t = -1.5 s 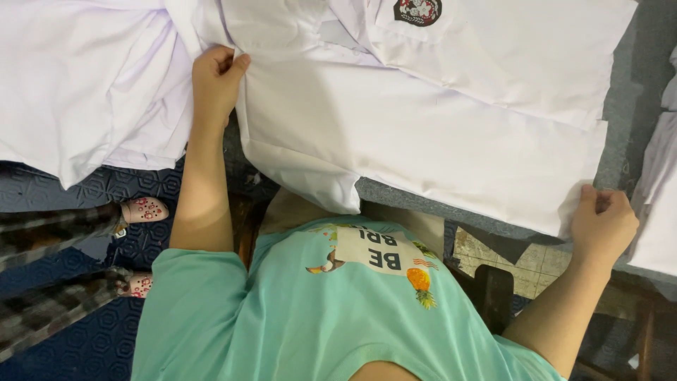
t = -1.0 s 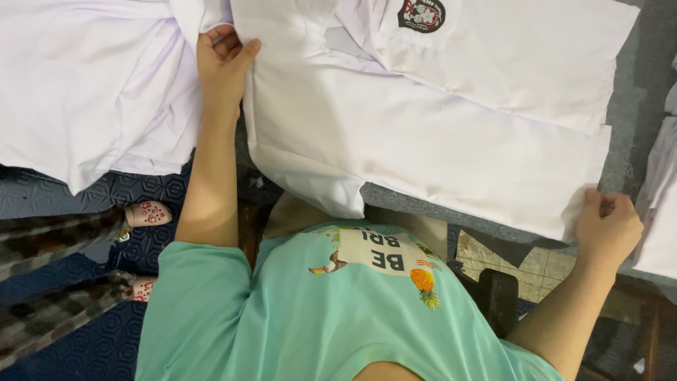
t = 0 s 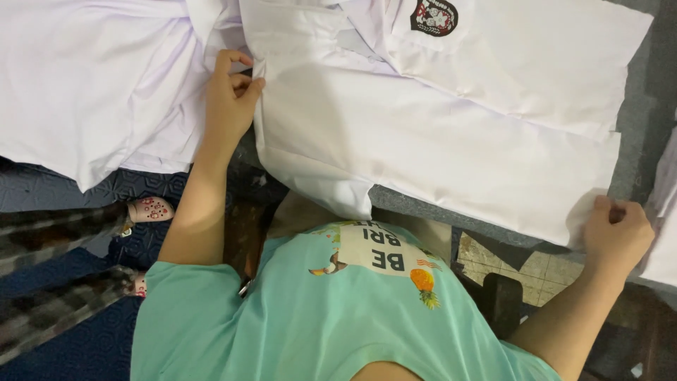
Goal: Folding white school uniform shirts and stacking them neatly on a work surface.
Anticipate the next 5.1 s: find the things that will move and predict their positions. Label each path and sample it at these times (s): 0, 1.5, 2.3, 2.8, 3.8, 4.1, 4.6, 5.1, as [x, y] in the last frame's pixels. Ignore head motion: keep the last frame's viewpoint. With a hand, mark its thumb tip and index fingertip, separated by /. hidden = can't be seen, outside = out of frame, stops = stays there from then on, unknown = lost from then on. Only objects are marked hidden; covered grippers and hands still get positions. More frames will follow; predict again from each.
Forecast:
left hand: [263, 81]/[246, 69] [264, 93]/[256, 76] [276, 134]/[262, 123] [263, 131]/[260, 143] [272, 149]/[260, 168] [263, 144]/[254, 155] [317, 113]/[302, 74] [334, 47]/[344, 17]
right hand: [607, 198]/[608, 208] [248, 11]/[279, 9] outside/[259, 0] unknown

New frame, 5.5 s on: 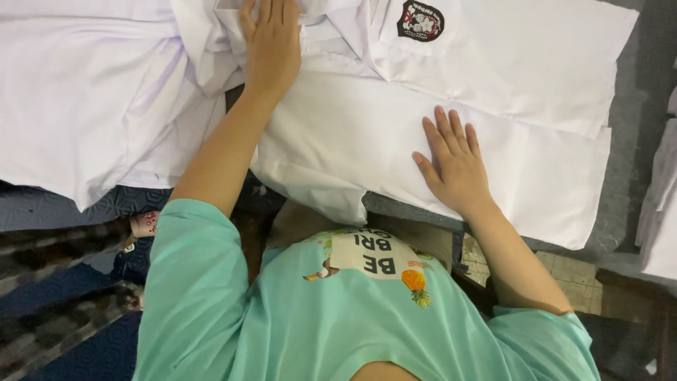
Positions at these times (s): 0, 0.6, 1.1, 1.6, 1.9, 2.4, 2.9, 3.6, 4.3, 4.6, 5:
left hand: [294, 26]/[298, 4] [323, 69]/[330, 52] [292, 50]/[300, 16] [329, 85]/[324, 42] [330, 82]/[323, 43] [338, 77]/[328, 45] [343, 72]/[343, 41] [327, 46]/[328, 40] [320, 40]/[319, 42] [310, 43]/[317, 42] [320, 64]/[325, 46]
right hand: [419, 156]/[427, 119] [419, 156]/[427, 120] [417, 157]/[426, 118] [417, 156]/[426, 117] [422, 156]/[430, 118] [507, 131]/[525, 119] [482, 126]/[490, 108] [564, 114]/[569, 104] [593, 130]/[604, 127] [609, 126]/[612, 124] [609, 127]/[611, 126]

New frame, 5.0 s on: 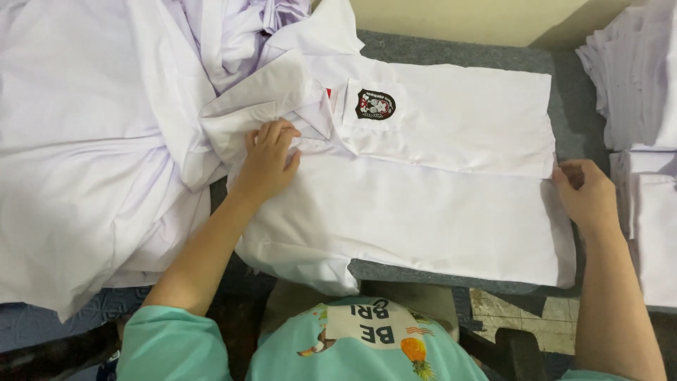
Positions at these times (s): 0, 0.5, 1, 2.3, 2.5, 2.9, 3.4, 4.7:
left hand: [294, 152]/[297, 138] [304, 163]/[298, 138] [337, 123]/[313, 143] [262, 101]/[268, 85] [265, 105]/[268, 87] [284, 149]/[286, 138] [285, 149]/[281, 131] [265, 114]/[267, 108]
right hand: [559, 172]/[562, 170] [562, 177]/[567, 169] [541, 158]/[553, 173] [551, 158]/[554, 170] [552, 153]/[571, 145] [361, 120]/[367, 97] [298, 84]/[309, 93] [291, 120]/[281, 105]

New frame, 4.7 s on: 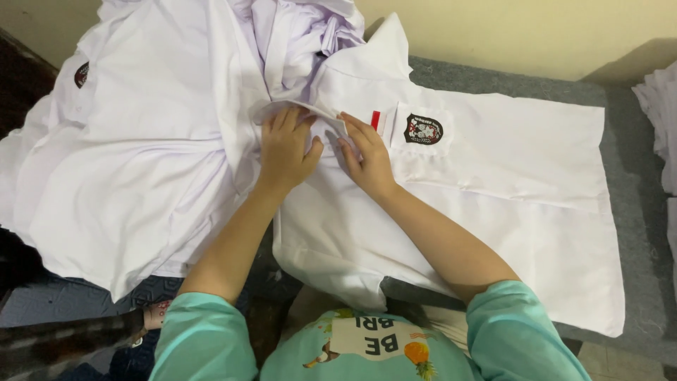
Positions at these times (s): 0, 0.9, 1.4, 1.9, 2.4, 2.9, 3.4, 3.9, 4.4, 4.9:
white uniform shirt with chest badge: [436, 185] [431, 182] [429, 183] [430, 182] [430, 182] [432, 183] [435, 201] [437, 204] [432, 206] [437, 200]
left hand: [317, 130]/[318, 125] [293, 127]/[292, 120] [266, 115]/[272, 111] [272, 127]/[264, 110] [291, 173]/[282, 191] [280, 180]/[282, 177] [285, 209]/[270, 201] [366, 88]/[339, 76] [346, 61]/[337, 71] [349, 61]/[338, 68]
right hand: [342, 139]/[335, 124] [321, 167]/[315, 148] [317, 169]/[325, 131] [414, 133]/[420, 112] [607, 227]/[630, 242] [622, 248]/[626, 279] [631, 281]/[642, 304] [624, 157]/[627, 162] [603, 123]/[603, 130] [611, 119]/[611, 127]

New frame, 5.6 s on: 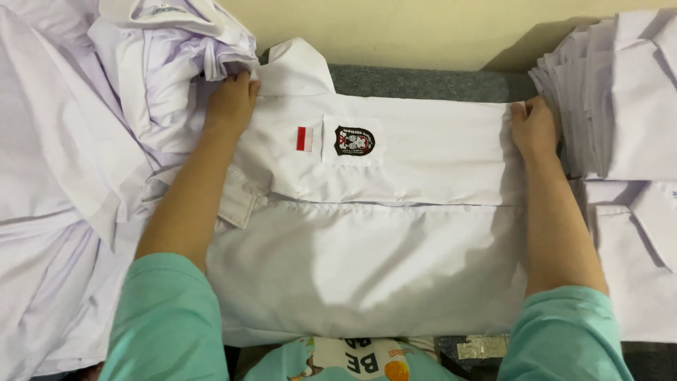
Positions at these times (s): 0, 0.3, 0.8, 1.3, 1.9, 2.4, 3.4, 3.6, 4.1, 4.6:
left hand: [258, 80]/[246, 84] [258, 142]/[240, 109] [209, 223]/[152, 201] [202, 218]/[185, 197] [247, 202]/[248, 183] [221, 180]/[213, 179] [188, 170]/[238, 189] [181, 162]/[242, 174] [203, 175]/[203, 170] [190, 170]/[189, 170]
right hand: [521, 102]/[524, 111] [523, 145]/[542, 133] [532, 210]/[542, 211] [538, 210]/[543, 222] [532, 226]/[541, 214] [540, 218]/[542, 221] [525, 190]/[532, 202] [521, 189]/[531, 198] [539, 184]/[545, 193] [550, 195]/[556, 195]

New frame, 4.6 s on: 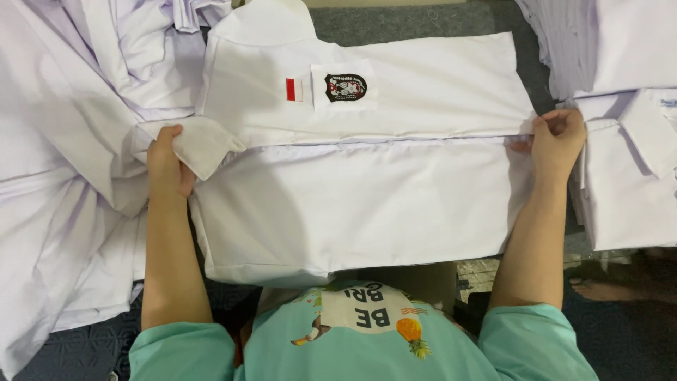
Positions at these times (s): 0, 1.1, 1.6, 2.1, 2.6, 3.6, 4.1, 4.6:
left hand: [179, 127]/[178, 129] [214, 140]/[147, 120] [200, 136]/[149, 121] [203, 137]/[139, 126] [196, 142]/[144, 125] [236, 38]/[214, 39] [215, 36]/[212, 31] [221, 36]/[215, 38]
right hand: [542, 122]/[547, 121] [531, 135]/[526, 134] [531, 134]/[524, 131] [533, 135]/[525, 131] [531, 133]/[524, 131] [504, 37]/[512, 46] [514, 34]/[519, 35] [513, 37]/[523, 33]

